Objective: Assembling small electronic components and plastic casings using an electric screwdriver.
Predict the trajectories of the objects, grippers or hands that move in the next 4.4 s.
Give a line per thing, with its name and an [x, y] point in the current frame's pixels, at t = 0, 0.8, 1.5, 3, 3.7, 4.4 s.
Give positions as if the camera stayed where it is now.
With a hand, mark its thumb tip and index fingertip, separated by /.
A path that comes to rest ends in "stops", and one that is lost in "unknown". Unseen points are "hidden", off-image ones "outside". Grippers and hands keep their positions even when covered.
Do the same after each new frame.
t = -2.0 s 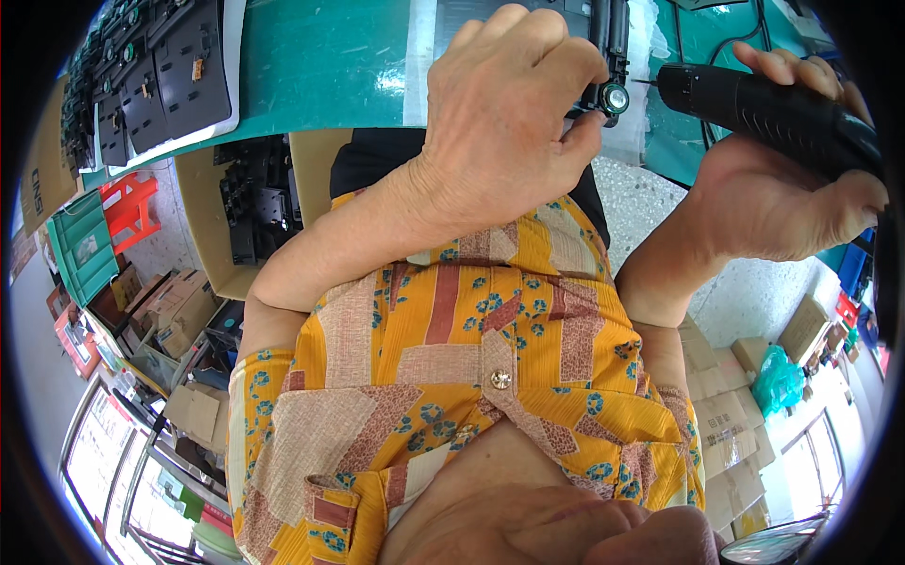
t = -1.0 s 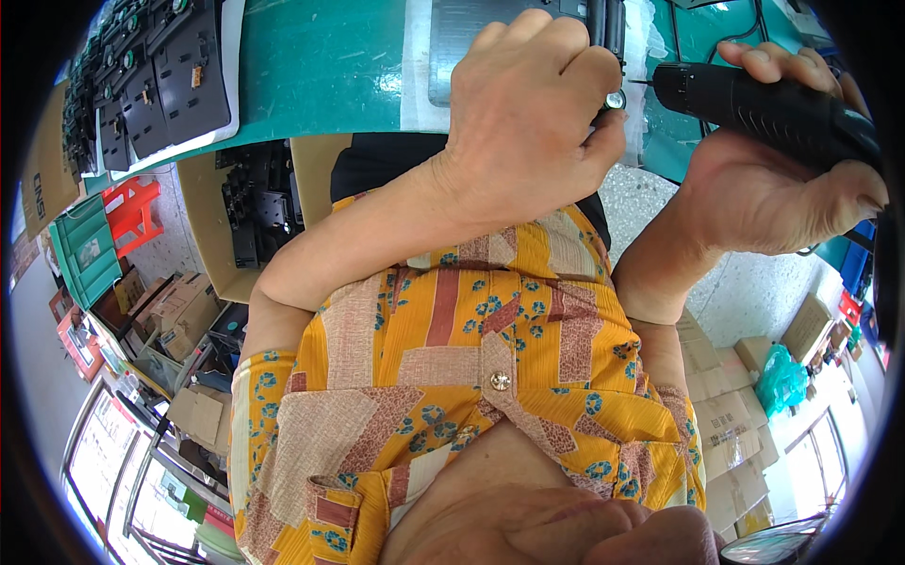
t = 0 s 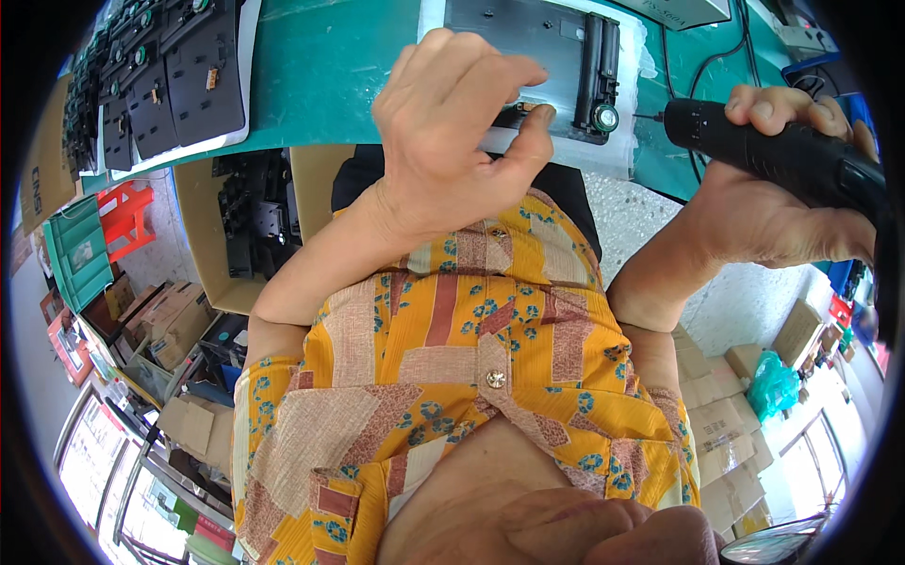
black electric screwdriver: [781, 153] [775, 197] [790, 213] hidden [811, 166] [776, 156]
left hand: [519, 102]/[537, 80] [579, 132]/[604, 130] [592, 137]/[613, 124] [521, 109]/[535, 73] [572, 173]/[616, 153] [569, 171]/[617, 144]
right hand: [855, 306]/[848, 118] [850, 332]/[851, 171] [802, 250]/[811, 145] unknown

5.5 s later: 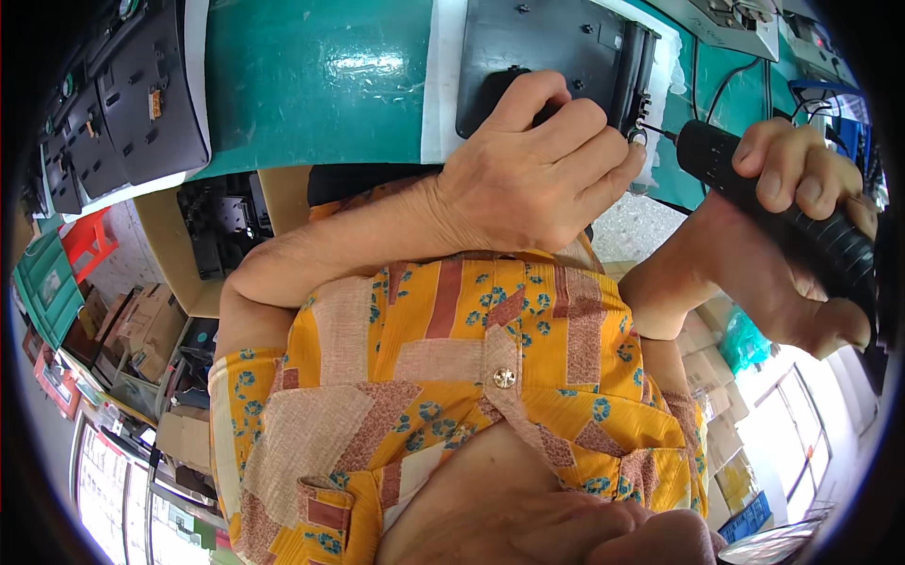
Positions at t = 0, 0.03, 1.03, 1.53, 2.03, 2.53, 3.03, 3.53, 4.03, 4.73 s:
black electric screwdriver: [786, 212] [786, 212] hidden hidden [861, 175] [779, 268] [770, 246] [765, 252] [756, 276] [779, 275]
left hand: [592, 183]/[632, 153] [591, 183]/[631, 151] [616, 187]/[643, 161] [619, 192]/[641, 165] [622, 181]/[646, 161] [580, 113]/[619, 111] [581, 133]/[623, 126] [589, 143]/[628, 130] [586, 143]/[625, 123] [569, 118]/[619, 110]

